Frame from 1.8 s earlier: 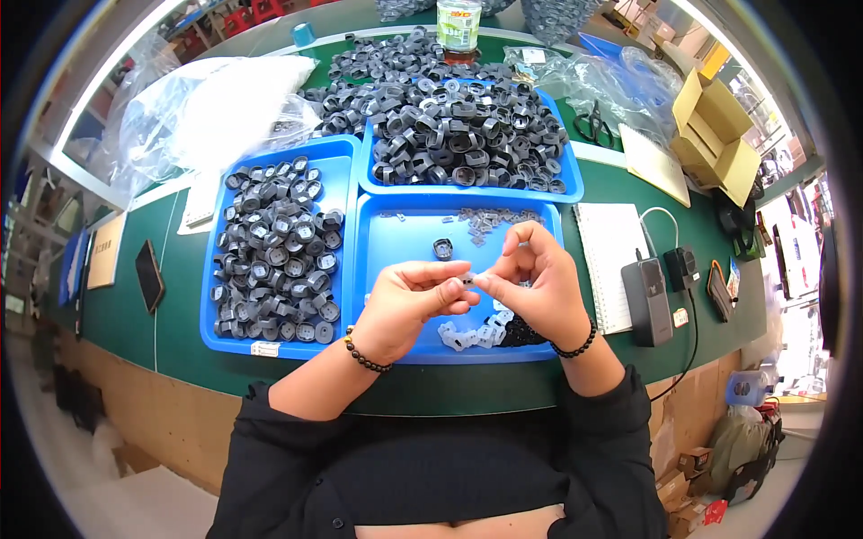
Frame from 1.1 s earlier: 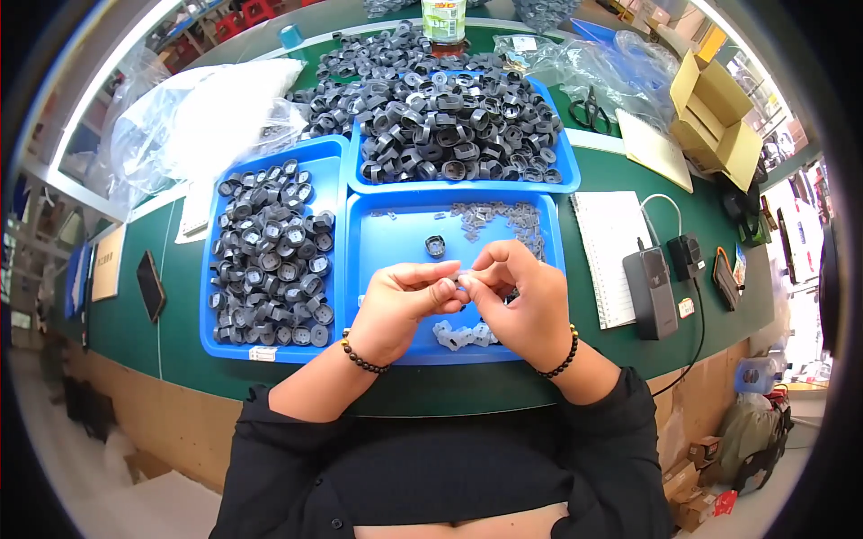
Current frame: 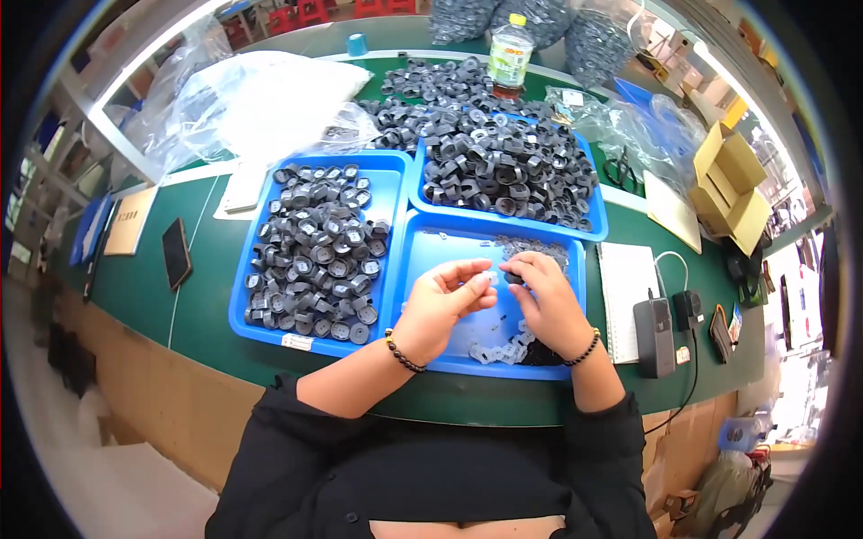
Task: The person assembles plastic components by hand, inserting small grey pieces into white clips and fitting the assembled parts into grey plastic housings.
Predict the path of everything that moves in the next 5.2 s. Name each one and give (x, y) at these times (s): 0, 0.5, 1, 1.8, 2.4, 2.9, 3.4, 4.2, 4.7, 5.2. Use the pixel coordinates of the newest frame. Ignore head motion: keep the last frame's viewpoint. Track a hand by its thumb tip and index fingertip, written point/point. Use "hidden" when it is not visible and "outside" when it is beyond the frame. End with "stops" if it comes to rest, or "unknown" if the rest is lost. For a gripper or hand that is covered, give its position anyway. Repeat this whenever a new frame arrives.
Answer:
grey plastic housing: (514, 278) (521, 272) (509, 290) (506, 303) (505, 314) (507, 308) (508, 302) hidden hidden hidden
left hand: (483, 279)/(489, 267) (494, 286)/(496, 277) (496, 295)/(490, 289) (499, 303)/(504, 300) (508, 317)/(509, 310) (499, 318)/(514, 305) (495, 303)/(496, 279) (453, 269)/(454, 260) (505, 308)/(512, 294) (496, 301)/(505, 287)
right hand: (517, 289)/(509, 271) (517, 296)/(514, 274) (507, 307)/(514, 258) (513, 314)/(508, 276) (510, 328)/(504, 289) (499, 328)/(493, 291) (500, 317)/(514, 267) (526, 328)/(524, 319) (518, 315)/(516, 300) (551, 260)/(549, 255)

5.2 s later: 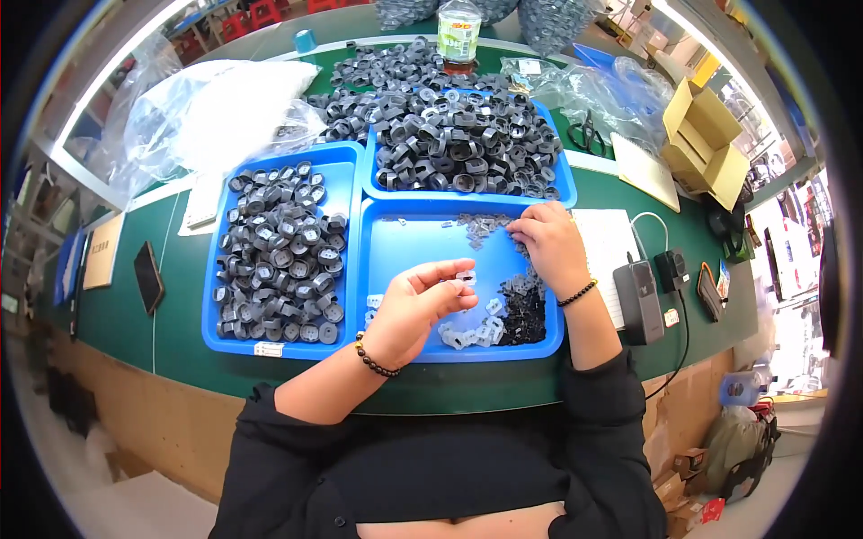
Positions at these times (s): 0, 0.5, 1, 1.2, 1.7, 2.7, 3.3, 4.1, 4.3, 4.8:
white plastic clip: (467, 278) (464, 274) (465, 277) (465, 278) (468, 285) (466, 287) (471, 288) (463, 274) (461, 270) (456, 261)
grey plastic housing: hidden hidden hidden hidden hidden hidden hidden hidden (546, 173) (466, 249)
small grey piece: hidden (485, 259) (477, 278) (477, 279) (474, 285) hidden hidden hidden hidden hidden
left hand: (461, 284)/(471, 267) (456, 282)/(467, 264) (452, 278)/(466, 263) (454, 277)/(467, 265) (459, 286)/(471, 269) (457, 287)/(469, 271) (470, 290)/(466, 284) (478, 288)/(476, 287) (473, 285)/(475, 279) (448, 264)/(456, 250)
right hand: (519, 234)/(517, 229) (492, 260)/(488, 254) (486, 276)/(490, 245) (487, 279)/(492, 245) (484, 283)/(500, 250) (478, 285)/(496, 260) (541, 173)/(545, 164) (552, 166)/(541, 157) (552, 170)/(539, 161) (466, 268)/(460, 236)

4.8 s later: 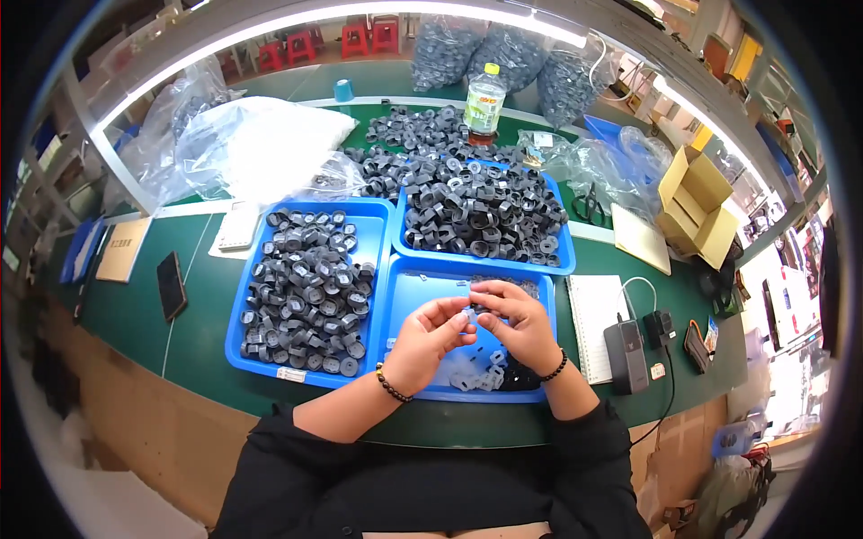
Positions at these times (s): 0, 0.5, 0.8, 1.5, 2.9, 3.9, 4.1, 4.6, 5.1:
white plastic clip: (469, 315) (473, 324) (470, 320) (472, 327) (489, 344) hidden hidden hidden hidden
grey plastic housing: (479, 306) (485, 323) (494, 313) (481, 328) (489, 344) (483, 334) (485, 330) (476, 338) (436, 290)
left hand: (463, 317)/(470, 306) (464, 321)/(470, 316) (463, 321)/(465, 311) (471, 329)/(466, 318) (482, 344)/(490, 343) (469, 336)/(475, 318) (467, 319)/(468, 308) (473, 330)/(473, 319) (432, 293)/(435, 281)
right hand: (478, 322)/(475, 294) (479, 344)/(475, 311) (485, 331)/(490, 300) (478, 341)/(482, 317) (484, 362)/(484, 332) (473, 357)/(473, 318) (478, 346)/(484, 316) (473, 348)/(475, 326) (500, 346)/(498, 334)

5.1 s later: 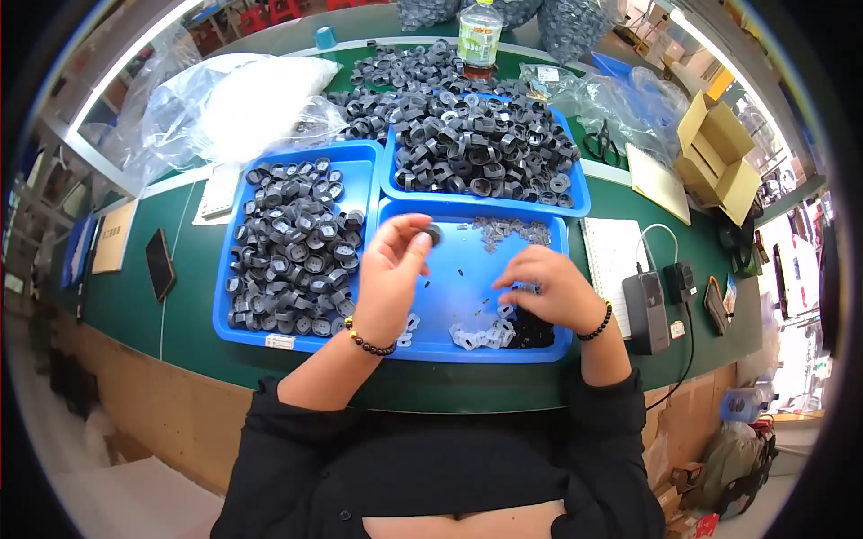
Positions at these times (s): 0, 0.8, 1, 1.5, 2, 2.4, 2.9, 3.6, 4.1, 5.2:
white plastic clip: hidden (469, 274) (469, 275) (477, 288) (478, 271) (482, 276) (482, 281) (481, 288) (472, 277) (473, 263)
left hand: (427, 239)/(429, 225) (467, 274)/(467, 266) (472, 281)/(477, 269) (478, 293)/(486, 280) (469, 276)/(478, 261) (469, 279)/(480, 263) (473, 284)/(486, 267) (470, 288)/(484, 275) (470, 274)/(469, 271) (471, 269)/(479, 254)
right hand: (507, 297)/(505, 283) (521, 244)/(518, 238) (542, 234)/(540, 229) (526, 257)/(527, 252) (505, 268)/(500, 265) (501, 276)/(497, 279) (501, 282)/(499, 284) (494, 290)/(498, 293) (521, 241)/(524, 236) (520, 241)/(521, 220)

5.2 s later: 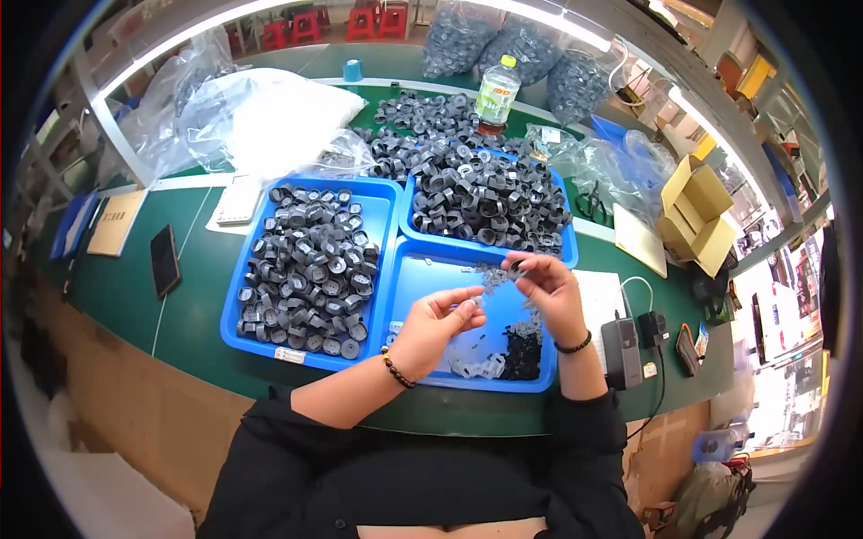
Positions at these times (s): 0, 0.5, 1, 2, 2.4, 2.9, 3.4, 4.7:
grey plastic housing: (515, 271) (498, 306) (494, 298) (485, 323) (482, 332) (485, 332) (485, 345) (493, 325)
left hand: (475, 306)/(481, 295) (475, 308)/(478, 299) (474, 307)/(476, 301) (481, 320)/(476, 312) (484, 331)/(479, 328) (487, 331)/(478, 331) (487, 348)/(486, 346) (474, 318)/(489, 314)
right hand: (518, 285)/(520, 268) (511, 296)/(488, 283) (490, 320)/(488, 295) (485, 333)/(493, 311) (483, 342)/(489, 316) (493, 341)/(494, 318) (491, 357)/(488, 326) (491, 338)/(503, 310)

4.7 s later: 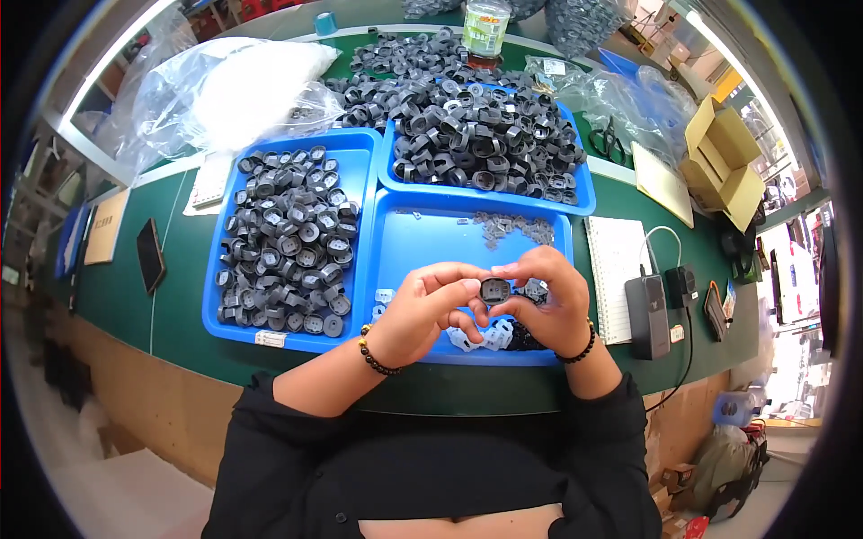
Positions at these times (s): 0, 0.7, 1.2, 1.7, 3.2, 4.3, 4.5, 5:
grey plastic housing: (495, 290) (491, 287) (493, 284) (476, 283) hidden hidden hidden hidden
left hand: (470, 282)/(490, 276) (486, 293)/(490, 280) (477, 281)/(491, 267) (456, 289)/(471, 276) (456, 327)/(459, 318) (496, 315)/(496, 305) (488, 301)/(491, 292) (489, 303)/(493, 296)
right hand: (494, 305)/(505, 272) (488, 310)/(497, 278) (488, 302)/(504, 268) (472, 297)/(458, 260) (505, 271)/(499, 263) (543, 252)/(539, 247) (560, 238)/(559, 231) (548, 245)/(549, 245)

